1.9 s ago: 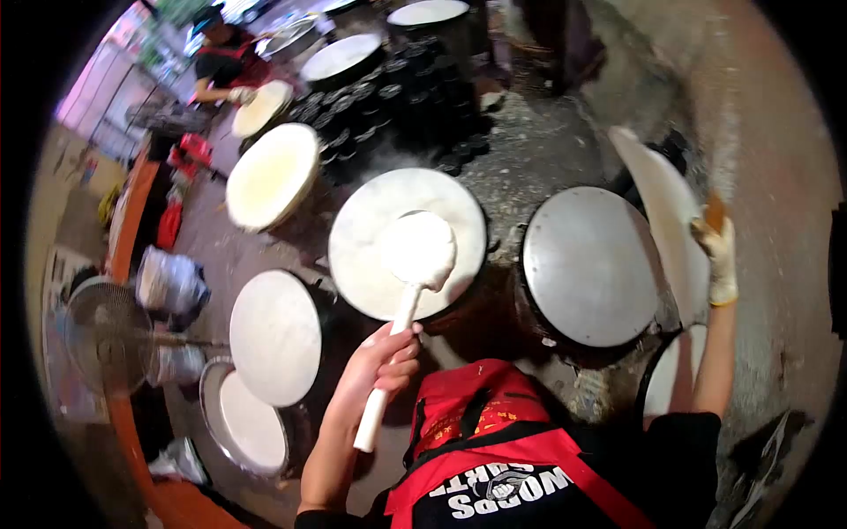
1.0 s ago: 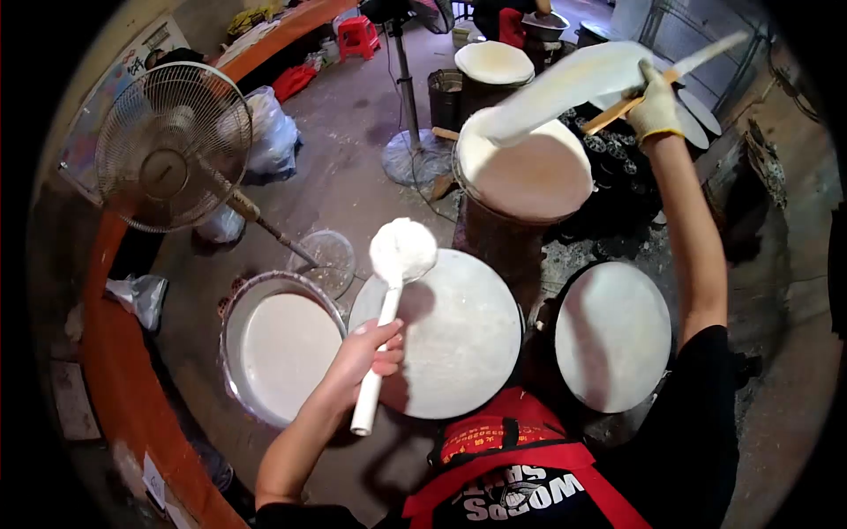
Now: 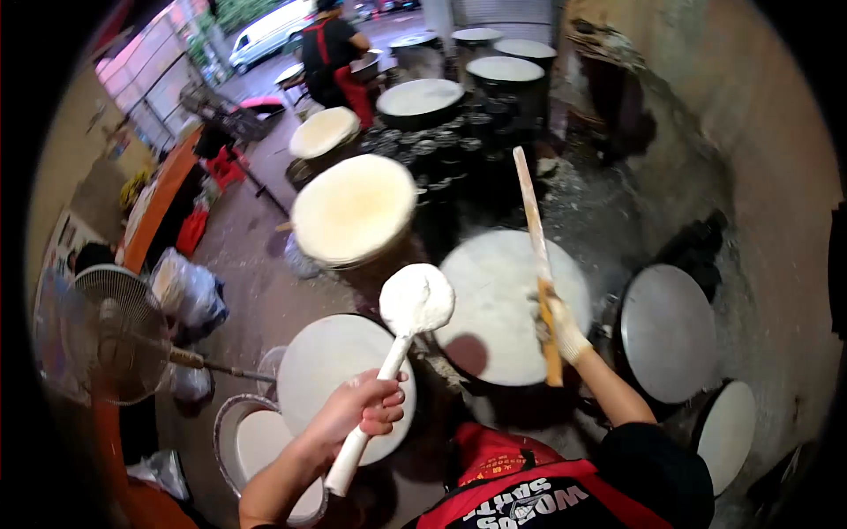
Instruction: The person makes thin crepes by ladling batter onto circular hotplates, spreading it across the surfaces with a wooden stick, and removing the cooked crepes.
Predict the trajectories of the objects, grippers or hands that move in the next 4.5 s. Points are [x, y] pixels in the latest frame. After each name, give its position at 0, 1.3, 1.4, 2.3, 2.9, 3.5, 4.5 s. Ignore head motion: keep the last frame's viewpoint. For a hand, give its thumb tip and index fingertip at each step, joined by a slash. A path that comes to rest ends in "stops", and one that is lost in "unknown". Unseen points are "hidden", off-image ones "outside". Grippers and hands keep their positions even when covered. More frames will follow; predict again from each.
white-handled ladle: [402, 339] [728, 262] [713, 263] [585, 327] [598, 357] [585, 393] [603, 361]
long wooden spreading stick: [540, 264] [702, 343] [703, 341] [684, 339] [692, 334] [681, 324] [672, 370]
left hand: [395, 386]/[408, 379] [726, 288]/[721, 293] [706, 292]/[702, 299] [592, 361]/[586, 363] [607, 386]/[602, 391] [600, 417]/[598, 417] [599, 398]/[596, 396]
right hand: [544, 293]/[532, 300] [692, 360]/[698, 352] [696, 360]/[697, 352] [674, 355]/[678, 350] [687, 354]/[688, 345] [690, 349]/[683, 341] [672, 421]/[675, 404]

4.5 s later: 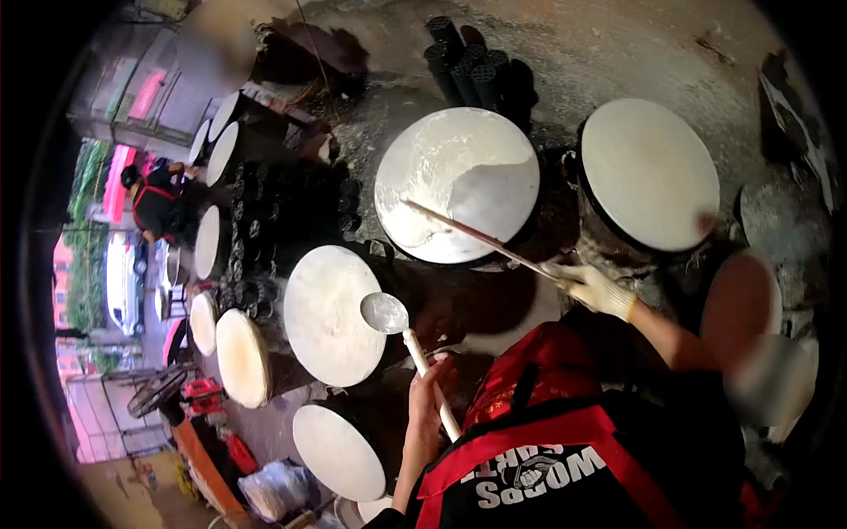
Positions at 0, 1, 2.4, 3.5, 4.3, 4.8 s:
white-handled ladle: [409, 337] [368, 411] [442, 352] [440, 265] [436, 313] [551, 357]
long wooden spreading stick: [500, 250] [467, 261] [535, 209] [545, 232] [547, 220] [659, 278]
left hand: [438, 364]/[441, 358] [398, 434]/[396, 421] [478, 383]/[476, 378] [461, 283]/[456, 287] [441, 341]/[440, 344] [527, 376]/[542, 379]
right hand: [556, 286]/[546, 265] [466, 283]/[470, 266] [532, 238]/[530, 218] [553, 270]/[551, 250] [551, 278]/[549, 256] [662, 349]/[672, 339]

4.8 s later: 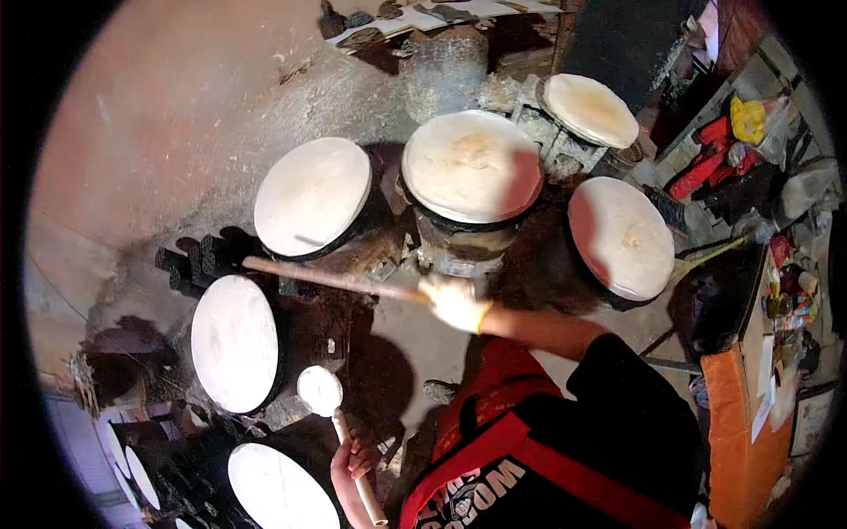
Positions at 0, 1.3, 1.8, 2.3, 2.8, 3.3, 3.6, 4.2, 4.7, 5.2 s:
white-handled ladle: [337, 417] [527, 142] [545, 124] [513, 104] [455, 91] [397, 210] [385, 252] [420, 325] [455, 352] [463, 361]
long wooden spreading stick: [364, 284] [646, 131] [648, 134] [560, 161] [531, 181] [526, 178] [492, 169] [498, 169] [497, 179] [532, 195]
thin round crepe: [471, 165] [597, 104] stops
left hand: [340, 441]/[351, 433] [544, 156]/[530, 160] [558, 140]/[549, 145] [502, 125]/[501, 122] [449, 121]/[444, 114] [406, 226]/[405, 233] [400, 261]/[398, 268] [430, 321]/[432, 324] [464, 346]/[466, 347] [473, 351]/[474, 349]
right hand: [433, 306]/[431, 292] [637, 123]/[634, 129] [635, 135]/[632, 135] [565, 219]/[572, 202] [523, 204]/[525, 199] [524, 190]/[521, 186] [496, 182]/[493, 182] [521, 188]/[511, 181] [545, 194]/[530, 187] [576, 203]/[564, 202]

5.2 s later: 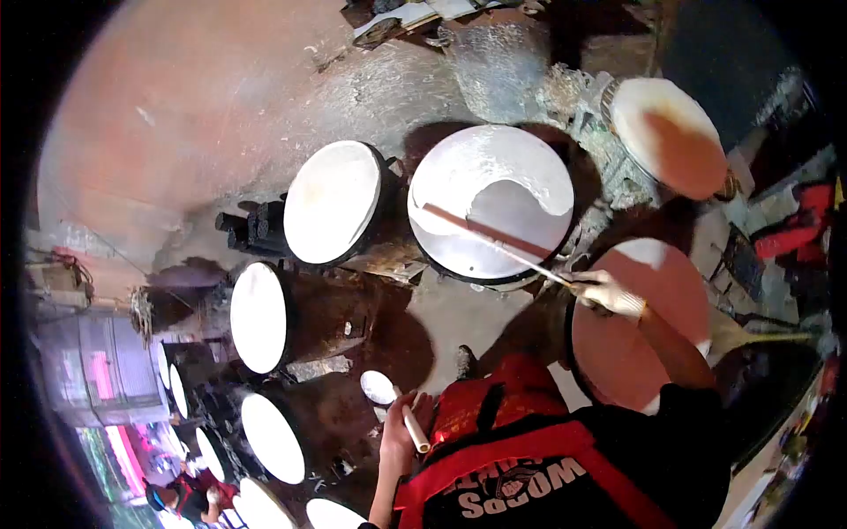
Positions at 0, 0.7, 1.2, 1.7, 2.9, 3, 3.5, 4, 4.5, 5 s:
white-handled ladle: [397, 401] [331, 361] [316, 400] [335, 379] [406, 350] [406, 352] [382, 333] [395, 331] [402, 326] [442, 244]
long wooden spreading stick: [519, 259] [450, 257] [405, 243] [454, 269] [545, 269] [546, 258] [503, 250] [501, 240] [514, 250] [472, 281]
left hand: [409, 396]/[414, 393] [345, 374]/[353, 372] [327, 409]/[337, 403] [347, 393]/[357, 386] [425, 372]/[431, 361] [426, 372]/[432, 362] [397, 361]/[399, 355] [399, 362]/[405, 353] [404, 357]/[411, 349] [447, 261]/[451, 262]
right hand: [568, 282]/[559, 272] [439, 312]/[445, 300] [392, 261]/[395, 259] [438, 294]/[448, 282] [546, 307]/[543, 298] [547, 285]/[542, 280] [494, 273]/[505, 259] [503, 269]/[509, 254] [513, 282]/[517, 265] [481, 335]/[487, 319]

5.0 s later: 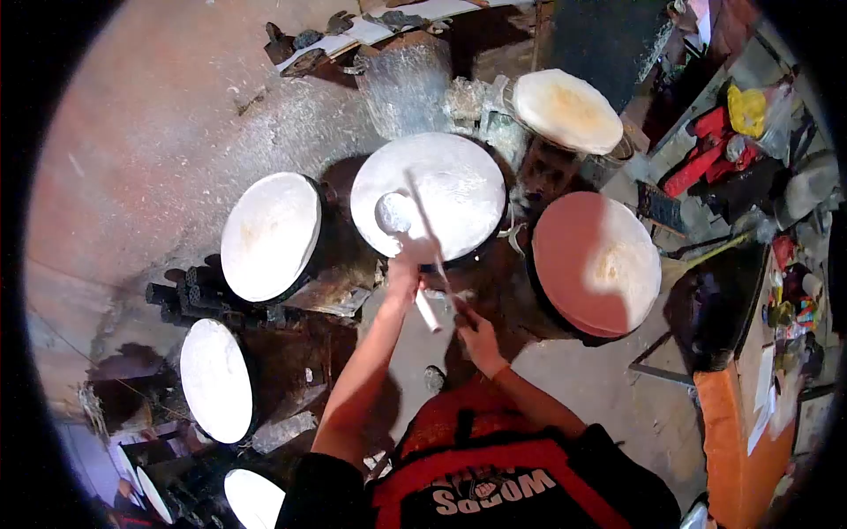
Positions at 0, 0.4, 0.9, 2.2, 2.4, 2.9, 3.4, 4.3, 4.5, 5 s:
white-handled ladle: [404, 241] [359, 251] [348, 360] [467, 357] [457, 365] [440, 269] [465, 250] [440, 264] [439, 235] [459, 314]
long wooden spreading stick: [439, 271] [452, 281] [479, 280] [566, 304] [553, 312] [575, 161] [606, 114] [679, 100] [643, 145] [647, 166]
thin round crepe: [596, 263] [596, 263] [596, 263] [606, 248] [602, 249] [613, 214] [644, 185] [592, 81] [585, 107] [589, 141]
left hand: [413, 256]/[416, 256] [358, 270]/[366, 272] [353, 366]/[351, 370] [462, 375]/[474, 365] [460, 382]/[468, 372] [440, 292]/[449, 285] [465, 272]/[475, 265] [444, 289]/[452, 279] [439, 261]/[451, 257] [470, 345]/[477, 333]
right hand: [465, 320]/[465, 305] [472, 317]/[473, 299] [494, 316]/[484, 310] [607, 311]/[610, 304] [602, 315]/[606, 306] [646, 203]/[641, 197] [680, 179]/[678, 175] [659, 114]/[654, 121] [627, 145]/[623, 151] [628, 165]/[628, 167]

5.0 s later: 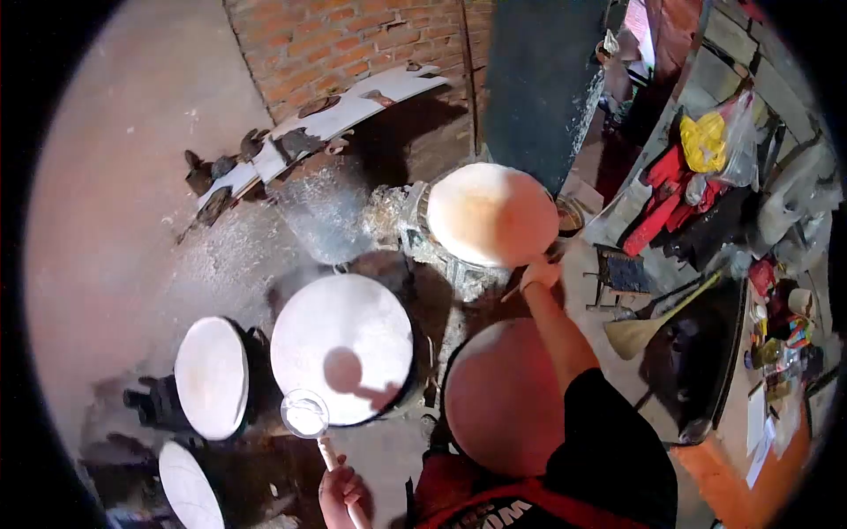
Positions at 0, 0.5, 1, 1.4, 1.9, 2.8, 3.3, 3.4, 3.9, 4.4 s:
white-handled ladle: [323, 443] outside outside outside hidden hidden outside outside [583, 427] [555, 422]
long wooden spreading stick: [562, 249] outside outside outside hidden hidden outside [611, 525] [614, 415] [589, 415]
left hand: [332, 469]/[342, 459] outside outside outside unknown
right hand: [538, 254]/[540, 255] outside outside outside outside unknown

